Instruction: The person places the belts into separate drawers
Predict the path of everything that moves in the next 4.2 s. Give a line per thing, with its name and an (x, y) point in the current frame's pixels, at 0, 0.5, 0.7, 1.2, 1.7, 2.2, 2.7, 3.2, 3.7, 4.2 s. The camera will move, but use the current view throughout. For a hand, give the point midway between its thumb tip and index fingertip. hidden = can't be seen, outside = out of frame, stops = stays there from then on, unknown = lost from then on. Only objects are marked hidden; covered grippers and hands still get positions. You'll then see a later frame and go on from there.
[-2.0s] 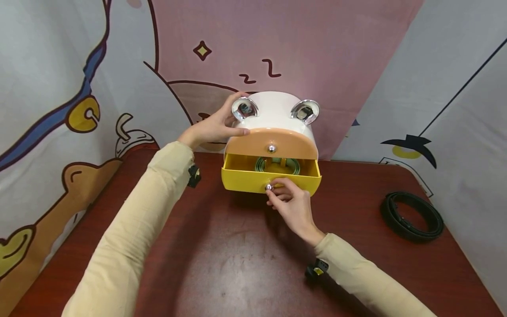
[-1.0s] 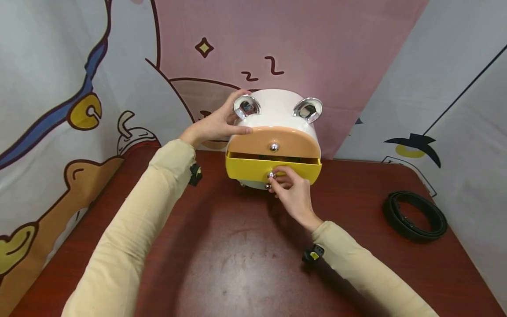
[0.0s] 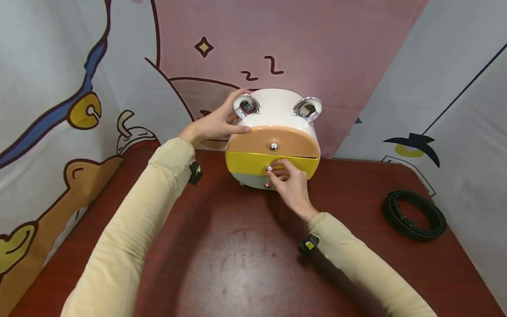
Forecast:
right hand: (274, 170) (274, 169) (274, 169) (275, 170) (277, 168) (277, 168) (275, 168) (278, 172) (275, 184) (272, 186)

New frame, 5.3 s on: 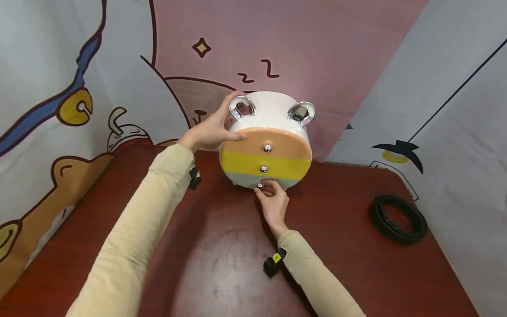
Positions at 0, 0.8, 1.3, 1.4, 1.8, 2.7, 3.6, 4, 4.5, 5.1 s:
right hand: (263, 185) (264, 184) (265, 186) (264, 186) (264, 186) (266, 187) (264, 190) (263, 193) (263, 198) (262, 199)

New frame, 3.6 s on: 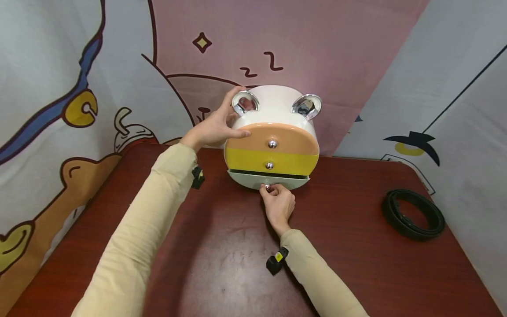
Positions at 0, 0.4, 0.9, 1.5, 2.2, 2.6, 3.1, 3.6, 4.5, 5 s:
pale green drawer: (268, 180) (268, 182) (267, 184) (267, 184) (266, 186) (267, 190) (266, 194) (267, 198) (267, 202) (266, 204)
right hand: (270, 188) (269, 191) (269, 196) (268, 197) (269, 202) (269, 209) (268, 217) (269, 225) (268, 235) (267, 237)

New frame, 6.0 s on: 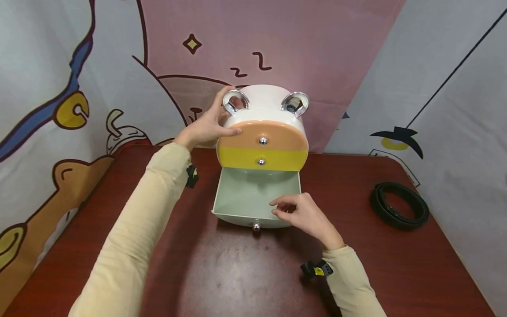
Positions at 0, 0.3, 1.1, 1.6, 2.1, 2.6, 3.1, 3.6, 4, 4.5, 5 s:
coiled black belt: (399, 206) (399, 206) (399, 206) (399, 206) (399, 206) (399, 206) (399, 206) (398, 208) (400, 208) (391, 204) (377, 205)
right hand: (276, 211) (287, 204) (326, 191) (348, 183) (371, 176) (396, 177) (411, 186) (415, 193) (419, 197) (410, 197) (394, 196)

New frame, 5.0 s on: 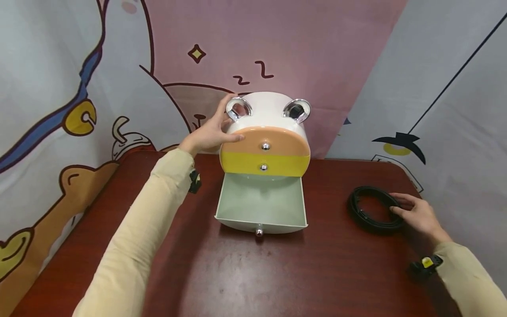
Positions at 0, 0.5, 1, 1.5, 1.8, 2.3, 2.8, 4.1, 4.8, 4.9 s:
coiled black belt: (378, 210) (355, 203) (343, 197) (332, 193) (332, 193) (326, 190) (313, 191) (277, 199) (266, 199) (266, 199)
right hand: (397, 201) (375, 194) (364, 186) (353, 181) (353, 180) (346, 177) (333, 177) (296, 183) (286, 184) (285, 184)

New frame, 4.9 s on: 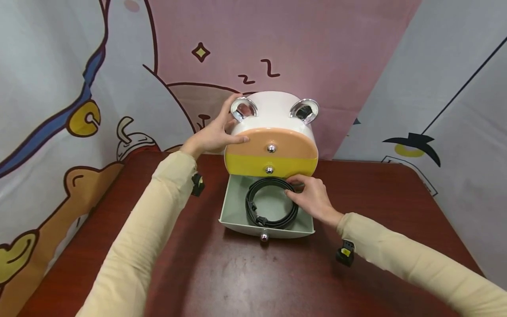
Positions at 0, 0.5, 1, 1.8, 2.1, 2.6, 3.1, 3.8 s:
right hand: (292, 187) (289, 188) (287, 187) (289, 187) (288, 189) (286, 187) (286, 189) (278, 206)

